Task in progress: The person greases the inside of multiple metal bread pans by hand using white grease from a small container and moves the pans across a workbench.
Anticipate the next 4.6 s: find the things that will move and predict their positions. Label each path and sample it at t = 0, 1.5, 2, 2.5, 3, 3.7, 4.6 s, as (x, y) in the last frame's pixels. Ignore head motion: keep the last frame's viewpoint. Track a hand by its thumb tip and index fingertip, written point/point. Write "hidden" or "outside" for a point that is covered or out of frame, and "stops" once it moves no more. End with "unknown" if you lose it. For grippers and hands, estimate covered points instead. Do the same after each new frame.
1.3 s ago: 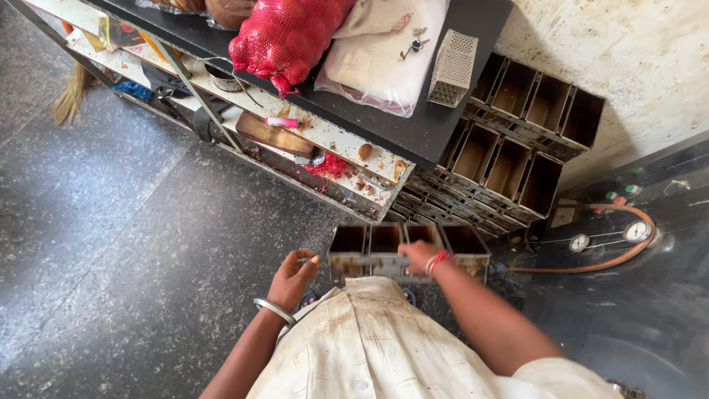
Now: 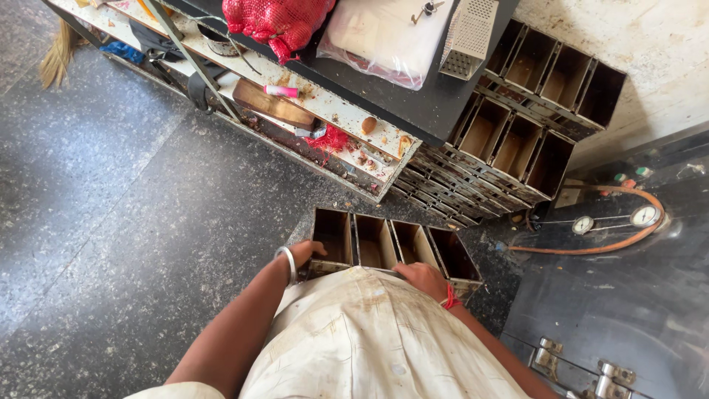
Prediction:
four-compartment metal bread pan: (393, 253) (397, 216) (400, 279) (402, 296) (435, 203) (473, 301) outside
left hand: (325, 250)/(327, 251) (248, 275)/(251, 281) (288, 259)/(288, 264) (284, 264)/(284, 268) (256, 293)/(255, 294) (366, 255)/(375, 274) (525, 251)/(629, 138)
right hand: (396, 281)/(396, 272) (380, 226)/(387, 217) (400, 293)/(407, 279) (394, 291)/(406, 290) (421, 194)/(428, 191) (465, 322)/(472, 305) outside/(650, 384)

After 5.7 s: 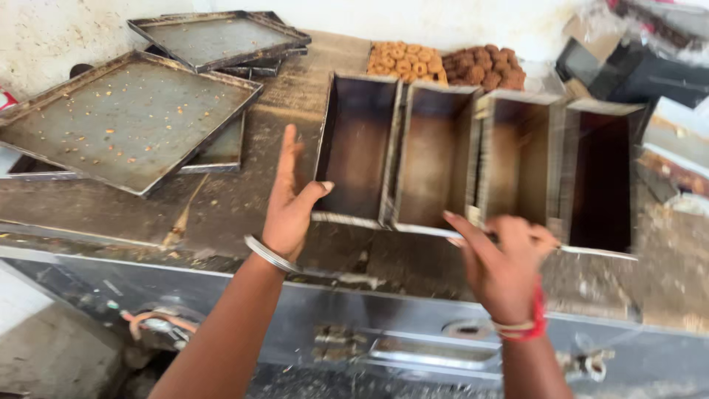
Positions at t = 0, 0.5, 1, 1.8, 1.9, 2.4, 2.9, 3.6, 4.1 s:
four-compartment metal bread pan: (476, 161) (442, 175) (427, 171) (455, 166) (458, 136) (426, 153) (423, 154) (425, 151) (415, 150)
left hand: (328, 191)/(290, 126) (375, 218)/(356, 184) (303, 162)/(296, 151) (346, 153)/(327, 119) (334, 131)/(317, 99) (319, 159)/(308, 137) (323, 171)/(302, 145) (316, 171)/(306, 150) (310, 170)/(305, 148)
right hand: (458, 245)/(451, 221) (439, 206)/(435, 189) (510, 175)/(538, 148) (591, 202)/(582, 202) (608, 174)/(592, 169) (552, 206)/(525, 201) (542, 201)/(520, 198) (533, 203)/(536, 193) (540, 204)/(562, 192)

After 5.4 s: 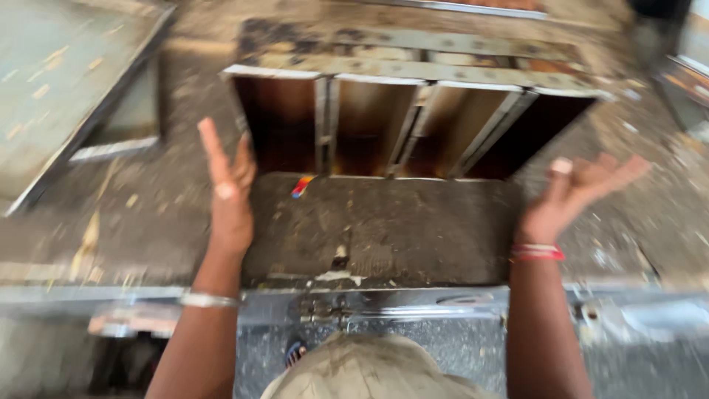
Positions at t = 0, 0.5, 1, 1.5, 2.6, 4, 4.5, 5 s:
small square metal grease container: hidden hidden hidden hidden hidden outside outside (449, 281)
left hand: (227, 185)/(201, 129) (267, 360)/(206, 338) outside outside outside outside outside outside
right hand: (558, 170)/(640, 171) (504, 167)/(509, 168) (436, 274)/(455, 236) outside outside outside outside (505, 299)/(502, 306)

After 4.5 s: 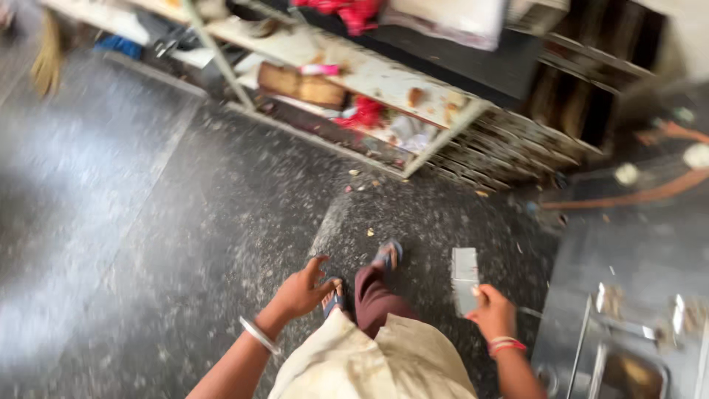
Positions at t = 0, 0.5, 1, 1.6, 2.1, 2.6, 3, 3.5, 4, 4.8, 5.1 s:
small square metal grease container: (465, 280) outside outside outside outside outside outside outside stops
left hand: (336, 282)/(324, 255) (425, 315)/(425, 288) outside outside outside outside outside outside outside outside outside
right hand: (478, 295)/(474, 293) outside outside outside outside outside outside outside outside outside outside

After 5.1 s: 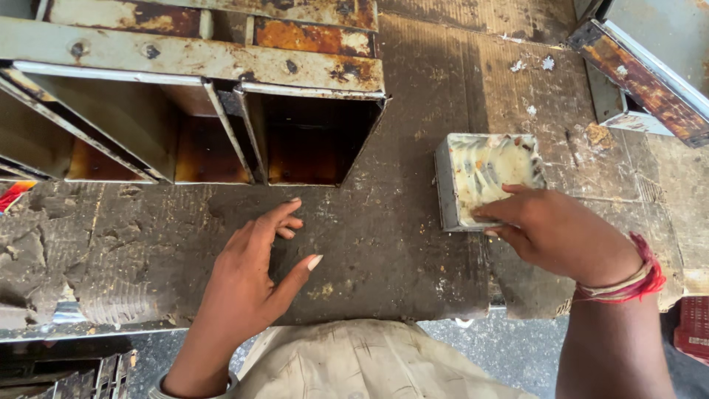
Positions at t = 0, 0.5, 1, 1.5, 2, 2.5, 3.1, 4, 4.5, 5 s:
left hand: (312, 262)/(292, 202) (316, 262)/(302, 219) (320, 264)/(307, 225) (317, 260)/(305, 224) (319, 259)/(307, 222) stops
right hand: (494, 232)/(478, 214) (487, 240)/(477, 195) (489, 243)/(484, 214) (485, 233)/(476, 216) (482, 236)/(462, 201) (478, 239)/(460, 194) (487, 237)/(482, 214) (475, 241)/(465, 195) (483, 237)/(471, 211) (476, 236)/(460, 195)

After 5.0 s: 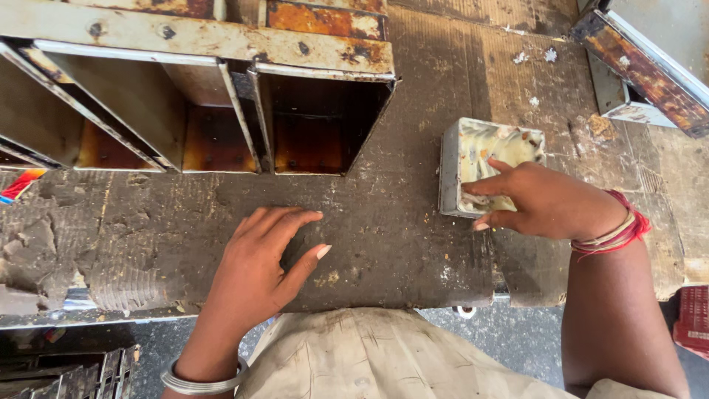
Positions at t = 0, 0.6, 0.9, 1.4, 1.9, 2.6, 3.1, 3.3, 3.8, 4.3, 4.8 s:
lump of white grease: hidden hidden hidden (485, 195) (480, 196) (481, 194) (497, 185) (505, 176) (501, 211) (339, 271) (209, 240)
left hand: (324, 249)/(315, 216) (323, 250)/(313, 216) (323, 249)/(314, 216) (324, 249)/(314, 216) (325, 251)/(315, 218) (325, 251)/(316, 219) (325, 249)/(314, 215) (321, 253)/(313, 219) (325, 270)/(319, 224) (296, 288)/(281, 250) unknown
right hand: (478, 227)/(463, 187) (475, 225)/(460, 173) (473, 223)/(457, 185) (481, 225)/(475, 195) (475, 227)/(460, 189) (476, 225)/(468, 191) (472, 223)/(480, 178) (479, 210)/(489, 166) (606, 280)/(520, 202) (394, 354)/(355, 253) (242, 319)/(243, 225)

